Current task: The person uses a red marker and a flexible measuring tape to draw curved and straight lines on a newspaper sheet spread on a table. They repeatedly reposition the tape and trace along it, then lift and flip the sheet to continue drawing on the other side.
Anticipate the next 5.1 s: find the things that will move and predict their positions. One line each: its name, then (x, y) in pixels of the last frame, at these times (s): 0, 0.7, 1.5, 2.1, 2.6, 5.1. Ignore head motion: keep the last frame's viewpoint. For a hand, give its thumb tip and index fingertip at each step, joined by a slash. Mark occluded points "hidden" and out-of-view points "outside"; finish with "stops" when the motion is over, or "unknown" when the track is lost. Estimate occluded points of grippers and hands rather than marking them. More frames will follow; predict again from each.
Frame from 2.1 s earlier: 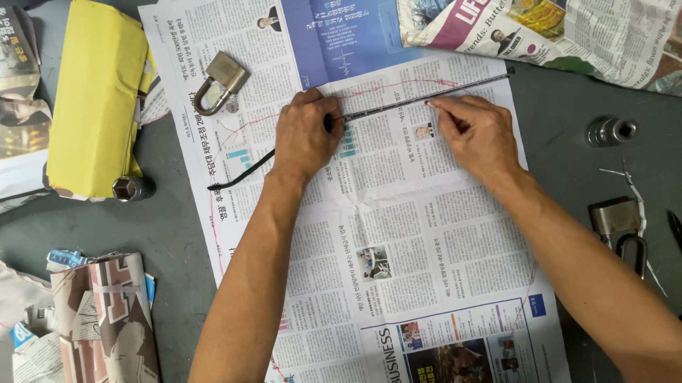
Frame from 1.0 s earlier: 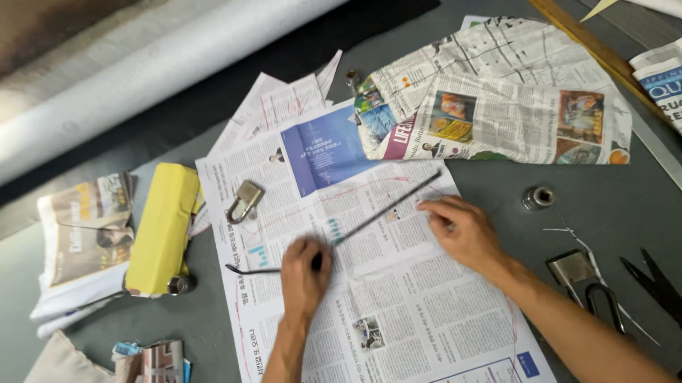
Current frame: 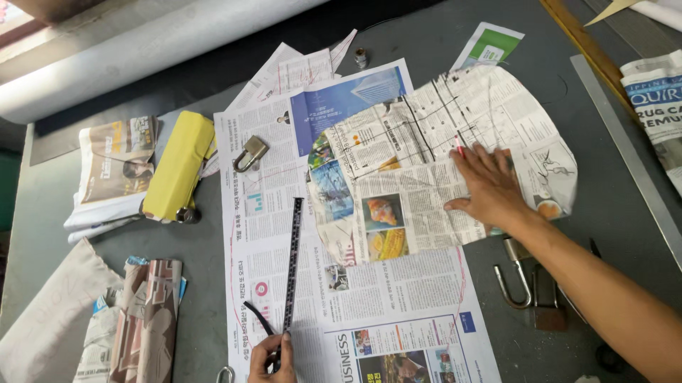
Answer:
black tape measure with wrist strap: (279, 351) (271, 336) (341, 303) (337, 302) (356, 311) outside
red marker: (461, 152) (490, 337) (534, 350) (449, 303) (436, 316) hidden
rounded newspaper pattern with black lines: (439, 165) (452, 217) (452, 226) (454, 228) (434, 238) (560, 236)
left hand: (286, 338)/(282, 340) (283, 317)/(276, 318) (352, 297)/(348, 293) (347, 296)/(344, 293) (363, 308)/(366, 301) outside
right hand: (443, 205)/(450, 146) (502, 358)/(484, 346) (532, 372)/(522, 346) (446, 343)/(442, 304) (438, 360)/(432, 317) (558, 290)/(558, 278)

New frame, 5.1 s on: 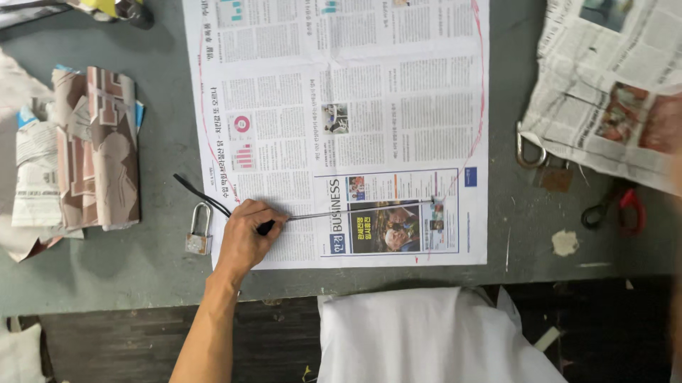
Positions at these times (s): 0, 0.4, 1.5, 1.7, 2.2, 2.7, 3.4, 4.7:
black tape measure with wrist strap: (267, 226) (260, 257) (245, 266) (246, 263) (249, 259) stops
red marker: hidden (430, 235) (434, 248) (431, 246) (430, 237) (442, 239) (418, 250) (293, 270)
rounded newspaper pattern with black lines: (623, 74) (601, 115) stops
left hand: (281, 226)/(284, 219) (272, 258)/(275, 252) (253, 266)/(252, 260) (251, 263)/(250, 259) (255, 258)/(252, 256) (257, 258)/(254, 254) (258, 258)/(255, 255) (251, 258)/(249, 258)
right hand: (634, 114)/(640, 100) (428, 253)/(426, 242) (431, 262)/(432, 251) (427, 258)/(428, 248) (426, 249)/(427, 239) (437, 251)/(438, 239) (410, 263)/(410, 252) (289, 276)/(285, 266)

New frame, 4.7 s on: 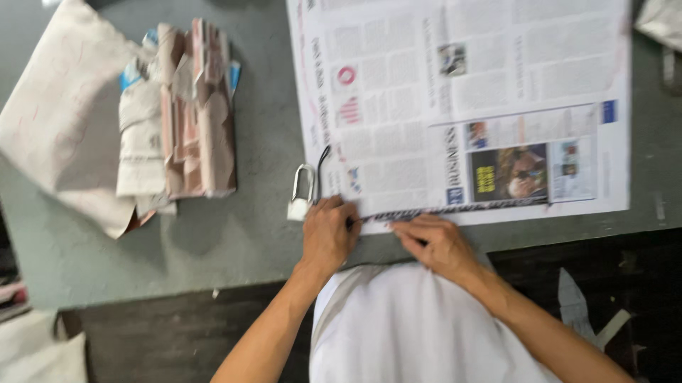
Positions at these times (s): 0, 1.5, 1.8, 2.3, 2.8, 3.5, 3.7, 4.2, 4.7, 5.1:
black tape measure with wrist strap: (352, 222) outside outside outside outside outside outside stops
red marker: (403, 230) (465, 128) outside outside outside outside outside outside outside outside
left hand: (354, 222)/(352, 222) outside outside outside outside outside outside outside outside outside
right hand: (399, 237)/(393, 226) (458, 142)/(450, 122) (448, 32)/(439, 2) outside outside outside outside outside outside outside

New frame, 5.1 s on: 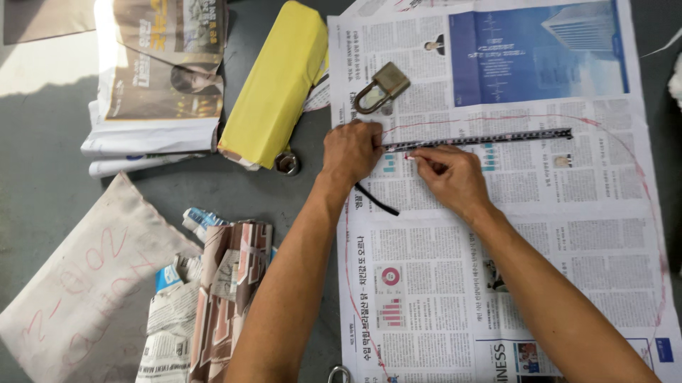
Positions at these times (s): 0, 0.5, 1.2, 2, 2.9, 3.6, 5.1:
black tape measure with wrist strap: (377, 147) (373, 136) (383, 243) outside outside outside outside
red marker: (418, 160) (426, 154) outside (630, 351) outside (675, 310) outside
rounded newspaper pattern with black lines: (676, 85) (676, 85) outside outside outside (616, 226) (567, 189)
left hand: (377, 147)/(373, 146) (383, 141)/(376, 139) (393, 225)/(386, 225) outside outside outside outside
right hand: (415, 163)/(411, 154) (424, 155)/(418, 146) outside (633, 370)/(626, 351) outside (666, 359)/(673, 311) outside

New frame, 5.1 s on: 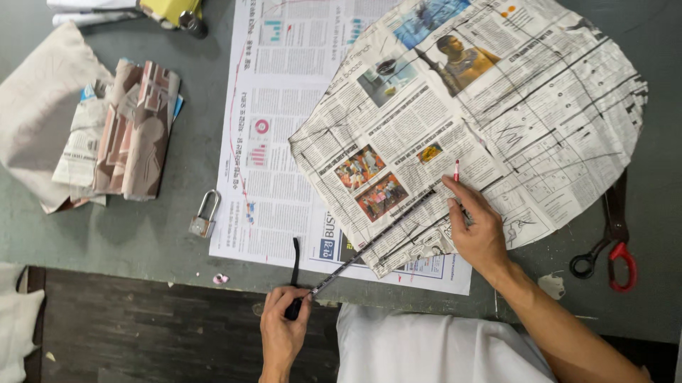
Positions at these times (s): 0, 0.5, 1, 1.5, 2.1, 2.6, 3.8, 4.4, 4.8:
black tape measure with wrist strap: (294, 307) (262, 310) (254, 305) (253, 304) (256, 305) (287, 297) (222, 302) (216, 306) (217, 306)
red marker: (456, 176) (405, 182) (381, 193) (386, 198) (384, 200) (382, 202) (289, 199) (232, 216) (235, 217)
left hand: (308, 298)/(305, 292) (275, 302)/(273, 295) (268, 298)/(263, 292) (268, 297)/(262, 291) (272, 298)/(263, 295) (300, 290)/(295, 286) (227, 291)/(221, 297) stops
right hand: (451, 203)/(447, 180) (407, 201)/(400, 185) (389, 206)/(378, 191) (390, 210)/(380, 201) (391, 212)/(381, 201) (387, 213)/(376, 202) (294, 215)/(288, 203) (234, 217)/(231, 213) (239, 218)/(233, 213)

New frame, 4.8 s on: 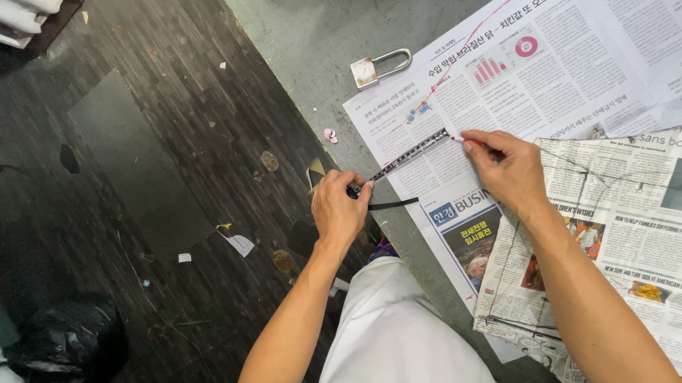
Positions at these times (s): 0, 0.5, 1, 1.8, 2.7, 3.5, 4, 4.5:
black tape measure with wrist strap: (355, 190) (357, 189) (358, 189) (356, 192) (361, 215) (475, 327) (498, 349) (480, 326)
red marker: (464, 140) (465, 141) (465, 140) (461, 142) outside outside outside outside
rounded newspaper pattern with black lines: (613, 255) (613, 255) (613, 255) (613, 255) (613, 255) (663, 274) outside outside
left hand: (372, 185)/(361, 185) (373, 184)/(363, 184) (374, 184)/(363, 184) (372, 186)/(362, 188) (370, 201)/(360, 203) (493, 327)/(487, 324) (517, 343)/(511, 342) (494, 322)/(487, 324)
right hand: (467, 147)/(464, 135) (468, 145)/(464, 133) (467, 144)/(463, 135) (465, 146)/(460, 138) outside outside unknown

